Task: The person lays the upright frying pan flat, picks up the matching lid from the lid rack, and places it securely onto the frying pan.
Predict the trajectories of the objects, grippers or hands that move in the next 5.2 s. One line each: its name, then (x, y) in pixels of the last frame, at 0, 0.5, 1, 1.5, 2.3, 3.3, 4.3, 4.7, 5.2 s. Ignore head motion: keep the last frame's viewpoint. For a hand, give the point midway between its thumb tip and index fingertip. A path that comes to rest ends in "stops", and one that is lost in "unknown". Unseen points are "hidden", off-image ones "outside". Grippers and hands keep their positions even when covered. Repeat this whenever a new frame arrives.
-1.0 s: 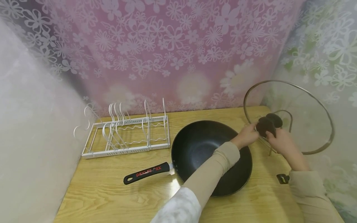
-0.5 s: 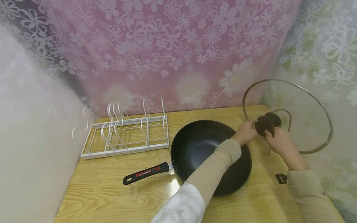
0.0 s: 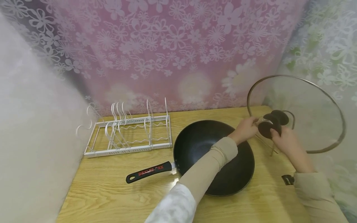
glass lid with black handle: (293, 114) (305, 107) (315, 99) (313, 96) (295, 107) (263, 122) (233, 134) (224, 139) (221, 144)
left hand: (262, 123) (263, 122) (262, 127) (235, 138) (192, 162) (169, 166) stops
right hand: (276, 133) (285, 129) (295, 127) (295, 130) (278, 148) (254, 170) (239, 170) (233, 166) (228, 159)

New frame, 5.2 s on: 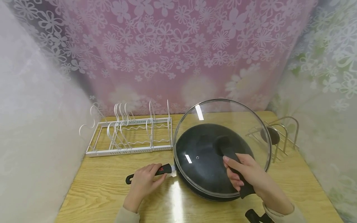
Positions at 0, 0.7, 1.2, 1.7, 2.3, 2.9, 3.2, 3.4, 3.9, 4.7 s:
glass lid with black handle: (222, 148) (214, 155) (213, 157) (214, 159) (215, 160) (214, 160) (214, 160) (215, 160) (214, 161) hidden
right hand: (229, 164) (221, 161) (219, 158) stops

